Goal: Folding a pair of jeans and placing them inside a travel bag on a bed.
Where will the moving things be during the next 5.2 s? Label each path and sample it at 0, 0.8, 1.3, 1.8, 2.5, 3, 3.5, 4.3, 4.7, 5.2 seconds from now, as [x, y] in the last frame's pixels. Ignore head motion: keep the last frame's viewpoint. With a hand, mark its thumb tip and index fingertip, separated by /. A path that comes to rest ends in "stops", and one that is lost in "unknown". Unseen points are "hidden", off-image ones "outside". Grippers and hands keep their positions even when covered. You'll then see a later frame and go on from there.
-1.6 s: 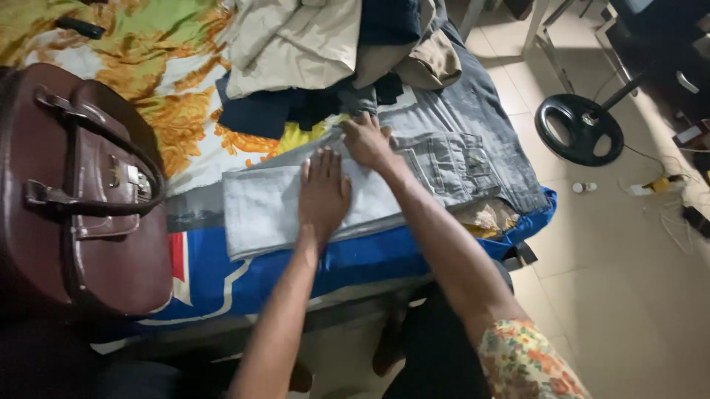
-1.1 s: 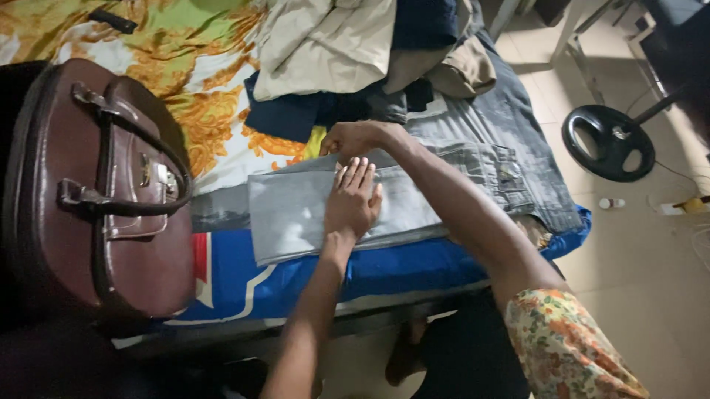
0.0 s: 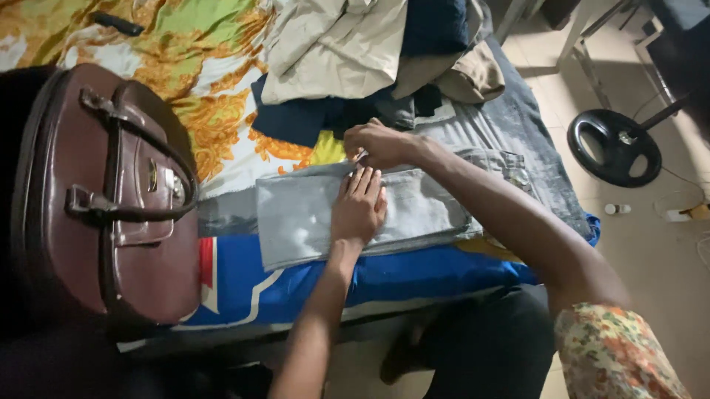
left hand: [384, 192]/[378, 172] [381, 193]/[375, 172] [387, 196]/[375, 173] [387, 197]/[375, 174] [386, 197]/[374, 172] [388, 198]/[374, 170] [388, 201]/[375, 166] [388, 197]/[383, 168] [352, 195]/[336, 168] [318, 199]/[292, 172]
right hand: [363, 166]/[353, 161] [385, 150]/[379, 151] [376, 140]/[363, 141] [362, 131]/[355, 128] [368, 138]/[381, 135] [374, 137]/[366, 126] [373, 163]/[376, 139] [434, 189]/[451, 161] [436, 187]/[453, 158] [440, 186]/[459, 157]

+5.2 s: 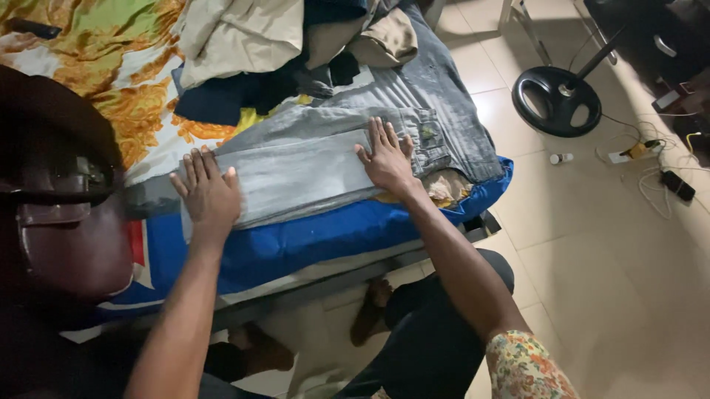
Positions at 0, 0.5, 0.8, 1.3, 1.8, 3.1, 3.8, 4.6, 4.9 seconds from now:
light grey jeans: [315, 166] [305, 165] [308, 159] [299, 161] [279, 179] stops
left hand: [236, 171]/[207, 147] [349, 124]/[338, 109] [347, 124]/[343, 106] [310, 137]/[327, 118] [325, 158]/[333, 143] [292, 169]/[284, 166] [326, 141]/[312, 121] stops
right hand: [358, 148]/[373, 119] [424, 129]/[437, 125] [413, 128]/[433, 125] [358, 132]/[361, 92] [325, 140]/[327, 122] [324, 154]/[329, 127] [333, 152]/[337, 124] [334, 139]/[345, 108] [334, 140]/[348, 110]

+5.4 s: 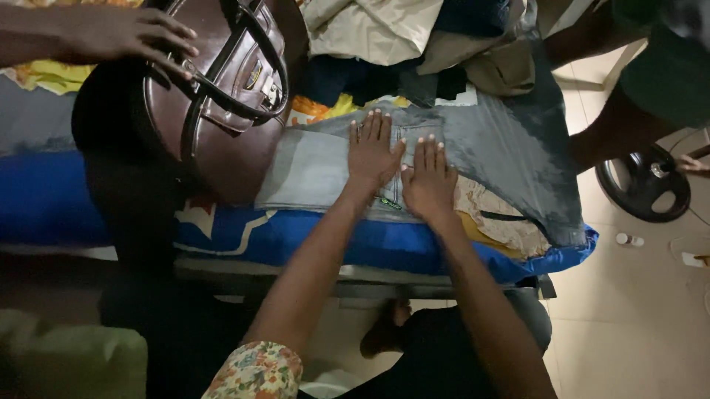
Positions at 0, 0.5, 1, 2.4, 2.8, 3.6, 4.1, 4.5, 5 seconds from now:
left hand: [403, 141]/[384, 114] [398, 148]/[383, 121] [395, 150]/[377, 121] [395, 146]/[380, 118] [397, 148]/[380, 120] [395, 147]/[378, 117] [397, 152]/[393, 123] [412, 155]/[399, 124] [404, 151]/[394, 122]
right hand: [406, 167]/[423, 138] [404, 152]/[425, 124] [401, 152]/[424, 123] [401, 145]/[422, 117] [401, 149]/[422, 119] [402, 161]/[420, 132] [431, 160]/[441, 156] [422, 165]/[437, 150] [410, 153]/[426, 132]

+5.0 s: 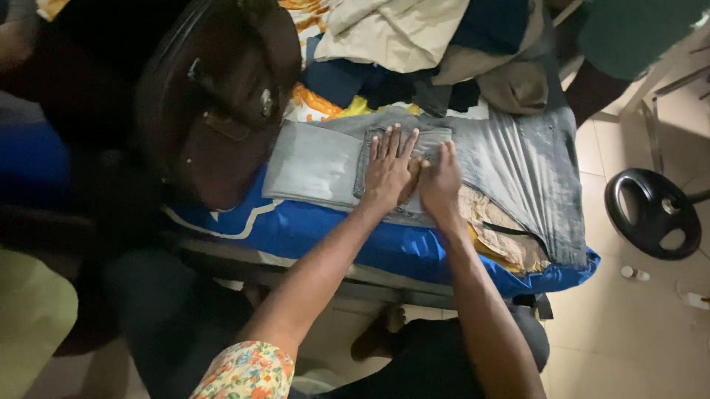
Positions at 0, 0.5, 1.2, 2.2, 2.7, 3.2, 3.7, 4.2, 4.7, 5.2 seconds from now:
light grey jeans: [359, 166] [366, 166] [425, 183] [384, 163] [380, 164] [385, 164] [378, 172] [380, 167] stops
left hand: [419, 158]/[412, 129] [417, 151]/[390, 122] [471, 167]/[461, 146] [378, 164]/[391, 159] [319, 141]/[336, 147] [364, 171]/[349, 158] [346, 179]/[348, 172] [356, 189]/[341, 169] [354, 189]/[338, 167] [393, 160]/[386, 132]
right hand: [424, 161]/[442, 142] [430, 169]/[440, 173] [496, 173]/[499, 154] [402, 166]/[405, 149] [376, 181]/[383, 158] [380, 180]/[386, 159] [387, 183]/[401, 157] [384, 186]/[405, 159] [386, 185]/[405, 157] [393, 186]/[404, 156]

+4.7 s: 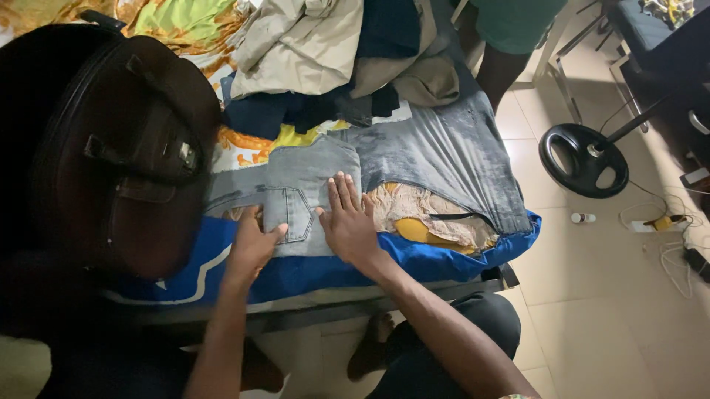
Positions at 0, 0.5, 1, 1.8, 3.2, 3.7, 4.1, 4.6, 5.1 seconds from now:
left hand: [289, 225]/[270, 206] [319, 188]/[306, 161] [317, 194]/[303, 167] [317, 178]/[311, 155] [318, 181]/[315, 162] [318, 183]/[315, 166] [316, 191]/[313, 166] [315, 201]/[308, 170] [316, 199]/[307, 170]
right hand: [320, 213]/[332, 181] [328, 211]/[330, 180] [317, 186]/[333, 156] [325, 175]/[342, 151] [322, 191]/[332, 165] [322, 186]/[332, 167] [320, 186]/[336, 161] [323, 189]/[339, 164] [322, 198]/[335, 170]

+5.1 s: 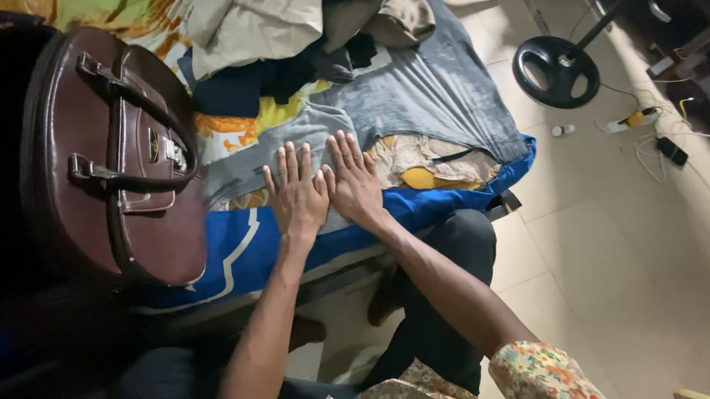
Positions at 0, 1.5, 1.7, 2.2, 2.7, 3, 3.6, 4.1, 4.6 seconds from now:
light grey jeans: [313, 173] [319, 177] [315, 177] [315, 172] [315, 172] [315, 172] [311, 175] [318, 177] [247, 210]
left hand: [320, 172]/[304, 144] [316, 184]/[301, 154] [313, 184]/[299, 155] [313, 148]/[302, 126] [300, 150]/[276, 130] [300, 150]/[276, 131] [295, 150]/[272, 131] [278, 153]/[259, 138] [260, 188]/[249, 176]
right hand: [326, 170]/[333, 138] [343, 108]/[344, 106] [346, 112]/[344, 110] [318, 144]/[320, 119] [349, 117]/[342, 110] [337, 120]/[338, 113] [341, 122]/[356, 104] [329, 176]/[340, 153] [250, 245]/[230, 218]

